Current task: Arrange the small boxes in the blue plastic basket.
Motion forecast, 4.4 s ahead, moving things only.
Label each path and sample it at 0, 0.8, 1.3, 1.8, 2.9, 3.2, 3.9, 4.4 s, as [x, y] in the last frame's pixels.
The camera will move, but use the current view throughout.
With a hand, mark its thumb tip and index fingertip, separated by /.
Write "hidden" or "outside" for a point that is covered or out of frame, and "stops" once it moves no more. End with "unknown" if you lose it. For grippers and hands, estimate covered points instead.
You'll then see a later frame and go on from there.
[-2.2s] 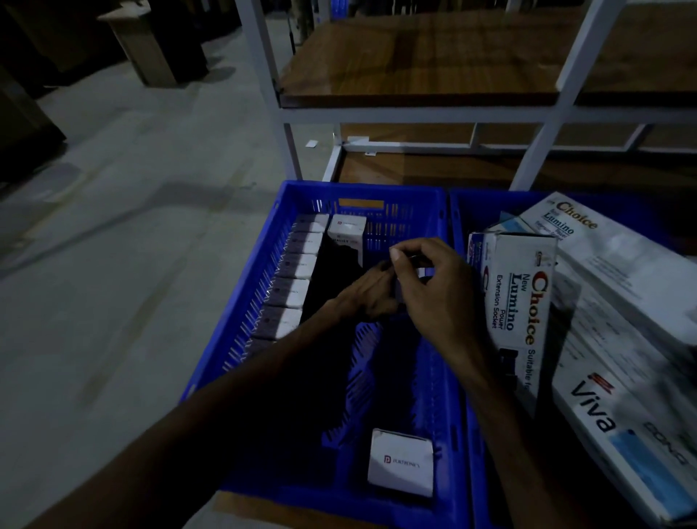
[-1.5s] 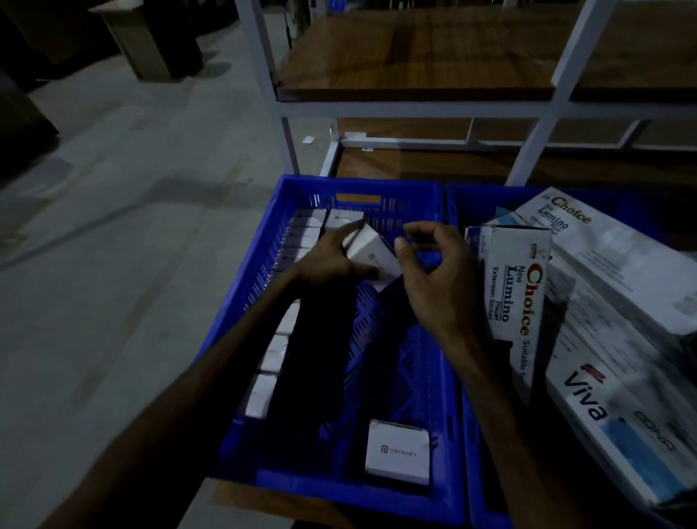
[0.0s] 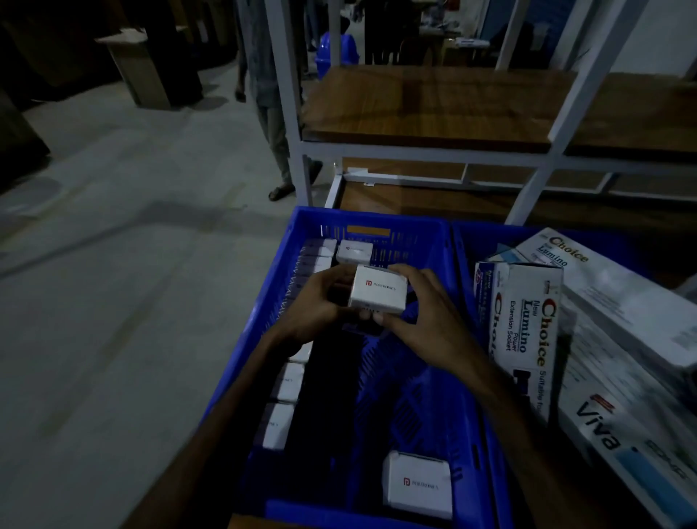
small white box with red logo: [378, 291] [348, 268] stops
small white Halley box: [418, 484] [418, 484] [418, 484] [418, 484] [408, 481] [407, 481] [403, 347] [396, 285]
left hand: [367, 315]/[371, 276] [324, 267]/[323, 261] [330, 268]/[329, 267] [333, 275]/[331, 271] [345, 280]/[341, 277] [345, 280]/[342, 276] [377, 322]/[389, 314] [375, 324]/[386, 290]
right hand: [377, 315]/[390, 265] [355, 288]/[359, 254] [352, 293]/[375, 251] [349, 296]/[357, 275] [413, 509]/[369, 423] [414, 505]/[377, 441] [404, 314]/[407, 279] [410, 267]/[430, 227]

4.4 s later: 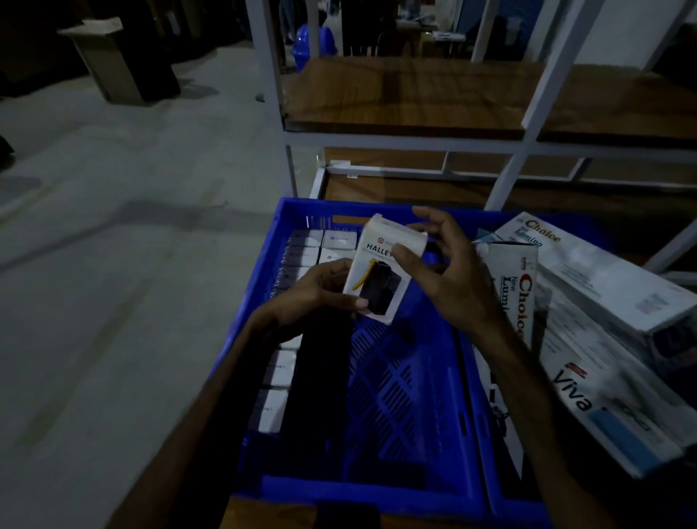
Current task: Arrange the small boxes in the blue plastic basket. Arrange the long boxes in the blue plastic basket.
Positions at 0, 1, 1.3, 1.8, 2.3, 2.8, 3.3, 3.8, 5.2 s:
small white Halley box: [383, 268] [335, 282] stops
long Choice Punch box: [510, 305] [510, 305] [510, 305] [510, 305] [510, 305] [510, 305] [510, 305] [510, 305] [526, 314]
left hand: [364, 307]/[373, 275] [294, 247]/[299, 238] [295, 245]/[300, 238] [299, 245]/[304, 240] [303, 247]/[307, 243] [303, 250]/[309, 244] [382, 280]/[379, 275] [503, 381]/[502, 372] [534, 337]/[481, 281]
right hand: [396, 248]/[413, 211] [337, 302]/[350, 273] [338, 299]/[351, 271] [347, 306]/[360, 280] [337, 316]/[344, 295] [337, 260]/[349, 248] [416, 295]/[415, 279] [542, 400]/[541, 386] [645, 329]/[672, 269]

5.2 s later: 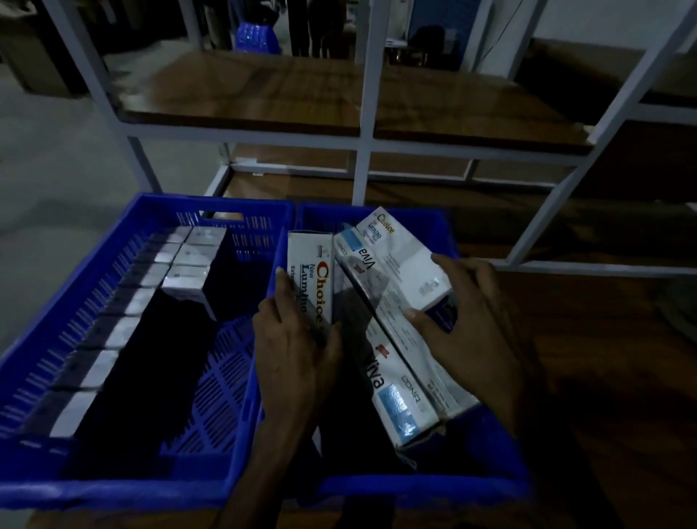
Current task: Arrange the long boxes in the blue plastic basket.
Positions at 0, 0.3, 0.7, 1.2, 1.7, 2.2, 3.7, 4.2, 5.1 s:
long Choice Vista Pride box: [405, 260] [402, 260] [428, 250] [392, 248] [391, 244] [387, 246] [425, 287] [442, 284] [511, 372]
long Choice Punch box: [311, 300] [311, 286] [316, 295] [344, 405] [344, 405] [344, 405] [344, 405] [344, 405] [332, 309]
long white and blue Viva Cona box: [403, 322] [403, 322] [403, 322] [408, 324] [413, 326] [417, 327] [511, 297] [498, 288] [480, 294]
left hand: [335, 323]/[277, 270] [336, 305]/[276, 255] [335, 310]/[286, 260] [415, 245]/[391, 244] [381, 240]/[324, 199] [360, 237]/[323, 190] [430, 276]/[406, 269] [452, 290]/[435, 277] [342, 317]/[298, 285]
right hand: [405, 310]/[434, 254] [392, 307]/[428, 250] [430, 299]/[467, 243] [402, 348]/[442, 273] [420, 352]/[429, 293] [420, 354]/[422, 294] [492, 300]/[544, 249] [480, 287]/[525, 234] [459, 290]/[487, 236]

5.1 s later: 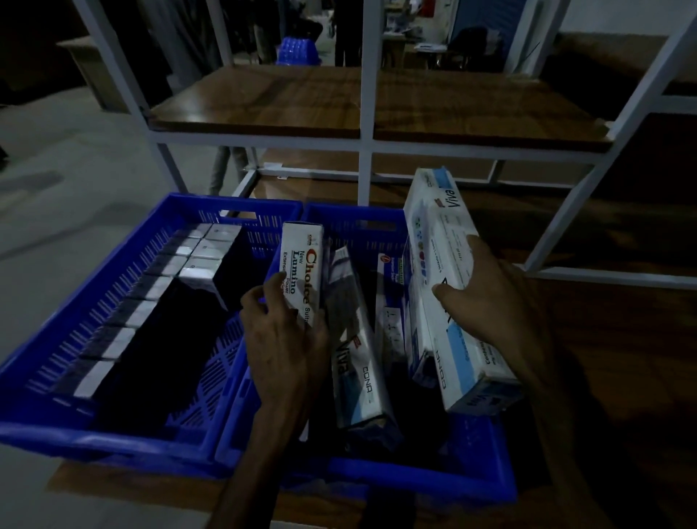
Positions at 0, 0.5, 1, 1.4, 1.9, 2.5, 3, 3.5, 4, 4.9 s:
long Choice Punch box: [301, 294] [308, 298] [378, 278] [396, 297] [407, 307] stops
long white and blue Viva box: [354, 349] [354, 349] [354, 349] [354, 349] [356, 351] [339, 341] [328, 326] [331, 321] [323, 333] [337, 387]
left hand: [321, 307]/[281, 274] [321, 277]/[274, 228] [385, 238]/[363, 235] [418, 257]/[391, 251] [377, 316]/[349, 292] [353, 311]/[336, 286] [342, 281]/[329, 241] [345, 304]/[340, 255] [330, 310]/[316, 288] [373, 253]/[369, 221]
right hand: [431, 284]/[470, 233] [430, 286]/[470, 235] [430, 287]/[468, 234] [433, 284]/[474, 235] [428, 284]/[467, 232] [434, 274]/[474, 232] [434, 275]/[473, 235] [435, 276]/[474, 234] [436, 277]/[472, 235] [452, 275]/[483, 223]

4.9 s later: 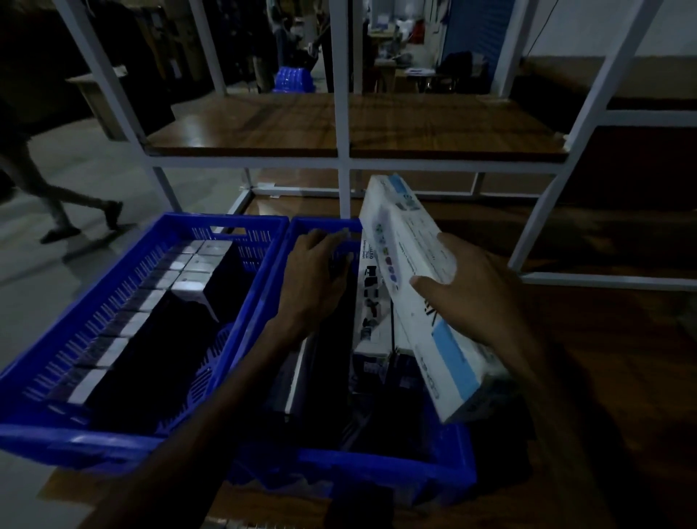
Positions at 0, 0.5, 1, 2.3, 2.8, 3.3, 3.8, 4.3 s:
long white and blue Viva Cona box: [423, 292] [371, 243] [281, 272] [320, 314] [325, 324] [324, 333] [324, 333] [328, 328]
right hand: [411, 274]/[440, 228] [400, 256]/[380, 185] [337, 207]/[319, 169] [341, 294]/[355, 272] [349, 305]/[366, 288] [351, 303]/[368, 274] [350, 301]/[367, 275] [370, 308]/[379, 283]

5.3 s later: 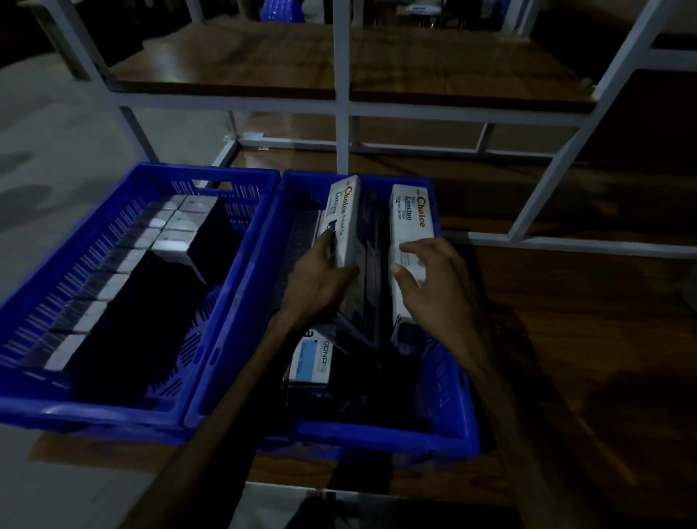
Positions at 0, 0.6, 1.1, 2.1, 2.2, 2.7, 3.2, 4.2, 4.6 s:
long Choice Vista Pride box: [413, 251] [413, 251] [413, 251] [413, 251] [413, 251] [412, 244] [390, 238] [395, 251] [393, 246]
long Choice Punch box: [348, 253] [312, 237] [308, 252] [309, 243] [306, 243] [305, 249] stops
left hand: [354, 264]/[334, 224] [283, 261]/[284, 228] [347, 341]/[342, 267] [325, 310]/[348, 255] [341, 315]/[354, 248] [451, 276]/[414, 240] [416, 268]/[375, 233] [347, 257]/[346, 267] [394, 356]/[396, 265]
right hand: [395, 265]/[401, 246] [342, 232]/[354, 215] [332, 247]/[333, 242] [354, 234]/[344, 233] [371, 223]/[361, 222] [418, 232]/[413, 232] [432, 234]/[426, 231] [422, 237]/[423, 227] [415, 237]/[418, 224]

